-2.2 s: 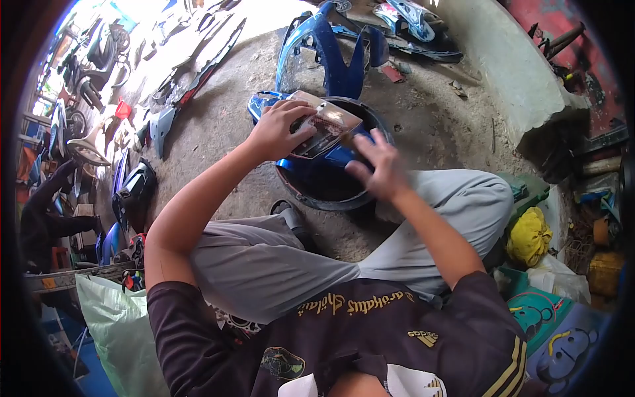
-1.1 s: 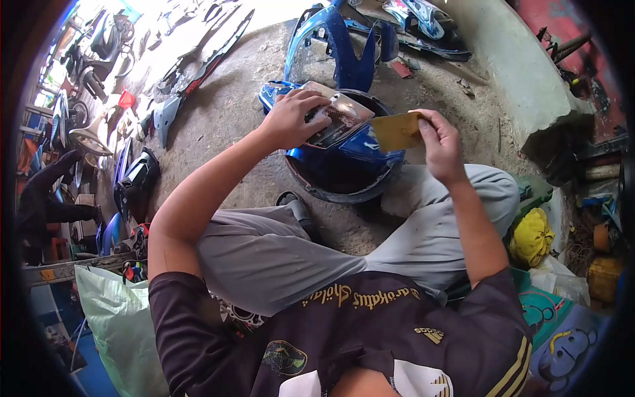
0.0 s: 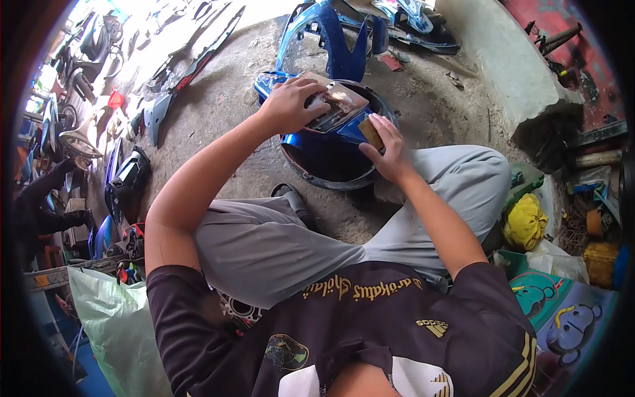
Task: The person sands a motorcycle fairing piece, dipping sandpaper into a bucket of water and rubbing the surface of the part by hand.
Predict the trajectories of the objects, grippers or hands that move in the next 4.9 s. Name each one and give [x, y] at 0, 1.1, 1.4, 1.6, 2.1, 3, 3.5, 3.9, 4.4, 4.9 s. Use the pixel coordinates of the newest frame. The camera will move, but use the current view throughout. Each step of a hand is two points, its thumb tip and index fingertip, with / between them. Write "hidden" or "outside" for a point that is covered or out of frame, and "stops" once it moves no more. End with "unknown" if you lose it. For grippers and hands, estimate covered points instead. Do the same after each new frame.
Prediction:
yellow-brown sandpaper piece: [370, 133] [359, 133] [367, 131] [355, 148] [358, 128] [384, 126] [358, 150] [372, 139] [367, 130] [376, 133]
right hand: [360, 146]/[372, 115] [354, 146]/[361, 123] [355, 152]/[366, 114] [366, 155]/[363, 120] [359, 138]/[355, 120] [378, 133]/[380, 118] [357, 153]/[354, 135] [372, 139]/[367, 121] [378, 130]/[382, 114] [380, 132]/[375, 119]

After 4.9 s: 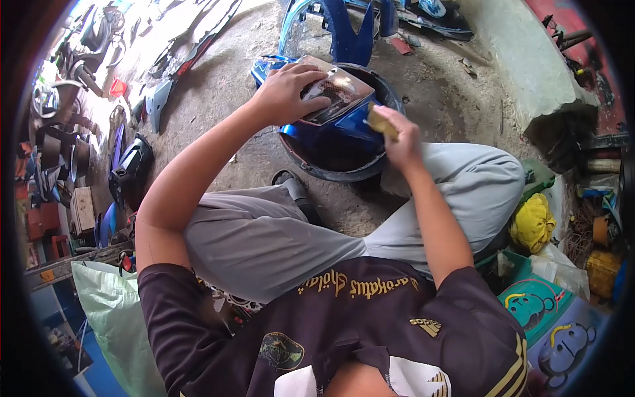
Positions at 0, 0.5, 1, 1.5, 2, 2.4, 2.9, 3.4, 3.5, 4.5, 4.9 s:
yellow-brown sandpaper piece: [380, 123] [377, 121] [376, 108] [383, 105] [379, 106] [382, 110] [368, 123] [384, 111] [360, 135] [377, 110] [374, 113]
right hand: [384, 122]/[379, 108] [383, 119]/[377, 106] [381, 113]/[377, 103] [386, 109]/[384, 103] [386, 109]/[385, 101] [389, 113]/[385, 108] [375, 123]/[373, 111] [389, 118]/[383, 114] [371, 137]/[361, 123] [383, 122]/[378, 104] [377, 122]/[375, 106]

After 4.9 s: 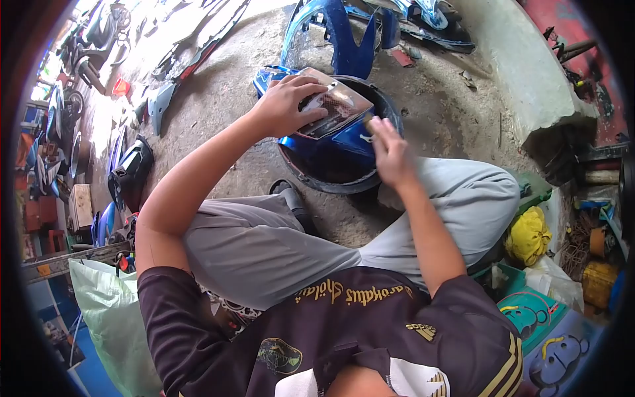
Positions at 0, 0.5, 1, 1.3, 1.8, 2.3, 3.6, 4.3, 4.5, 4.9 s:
blue motorcycle fairing with clear lamp lens: [327, 114] [330, 113] [328, 113] [329, 113] [329, 114] [333, 116] [307, 110] [301, 106] stops
yellow-brown sandpaper piece: [372, 127] [356, 142] [388, 123] [381, 123] [379, 123] [458, 92] [344, 110] [328, 118] [331, 117] [341, 90]
left hand: [322, 113]/[322, 87] [323, 111]/[323, 87] [323, 111]/[323, 86] [322, 111]/[323, 87] [323, 113]/[324, 86] [344, 97]/[340, 84] [289, 116]/[295, 92] [295, 106]/[287, 92] [294, 104]/[287, 92] [294, 101]/[287, 92]
right hand: [375, 137]/[373, 120] [364, 147]/[360, 126] [385, 130]/[384, 120] [381, 132]/[380, 119] [382, 132]/[381, 122] [467, 99]/[462, 77] [356, 118]/[342, 106] [337, 122]/[327, 110] [338, 126]/[326, 111] [350, 96]/[337, 85]

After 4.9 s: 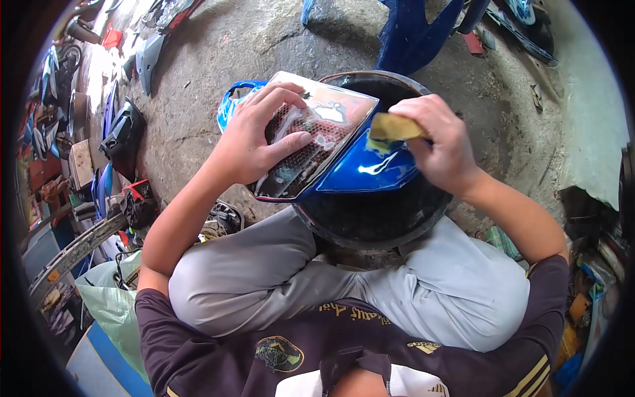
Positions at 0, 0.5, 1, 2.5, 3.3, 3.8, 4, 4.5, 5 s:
yellow-brown sandpaper piece: [394, 128] [383, 159] [380, 137] [390, 127] [370, 158] [369, 162] [360, 174] [382, 139] [373, 161]
right hand: [406, 140]/[392, 121] [398, 164]/[384, 151] [394, 142]/[380, 132] [396, 133]/[385, 125] [384, 165]/[367, 155] [387, 162]/[369, 154] [379, 176]/[359, 170] [392, 148]/[379, 138] [386, 166]/[370, 154]

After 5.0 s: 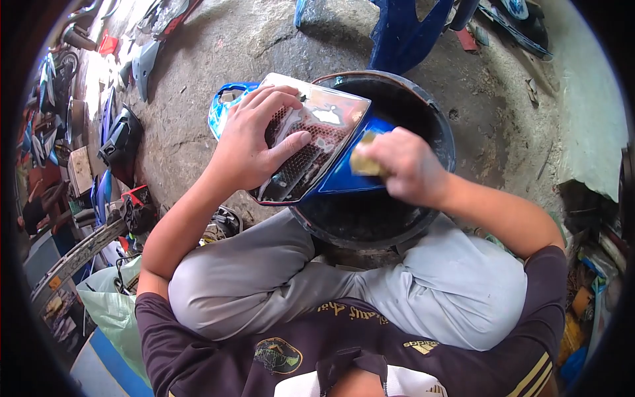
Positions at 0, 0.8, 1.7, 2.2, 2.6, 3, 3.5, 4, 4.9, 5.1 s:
yellow-brown sandpaper piece: [366, 160] [358, 167] [368, 156] [378, 131] [379, 130] [374, 140] [363, 177] [383, 132] [377, 138] [363, 168]
right hand: [380, 164]/[363, 153] [378, 172]/[355, 164] [381, 165]/[364, 152] [387, 138]/[371, 128] [387, 143]/[371, 131] [385, 147]/[370, 133] [380, 179]/[358, 169] [388, 140]/[372, 127] [392, 143]/[373, 129] [383, 167]/[364, 155]

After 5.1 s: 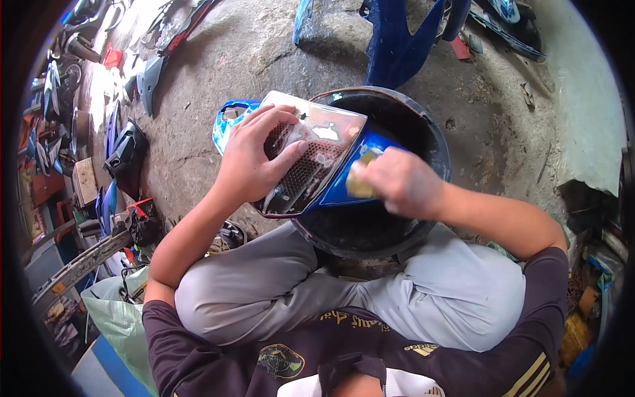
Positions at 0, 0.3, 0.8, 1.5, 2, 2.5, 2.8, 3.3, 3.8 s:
yellow-brown sandpaper piece: [360, 181] [361, 177] [367, 179] [369, 159] [362, 187] [371, 151] [358, 181] [363, 163] [363, 169]
right hand: [379, 179]/[361, 168] [380, 182]/[356, 167] [382, 176]/[361, 167] [379, 164]/[363, 155] [373, 189]/[356, 181] [381, 153]/[362, 142] [369, 183]/[353, 175] [378, 171]/[362, 158] [378, 172]/[367, 167]

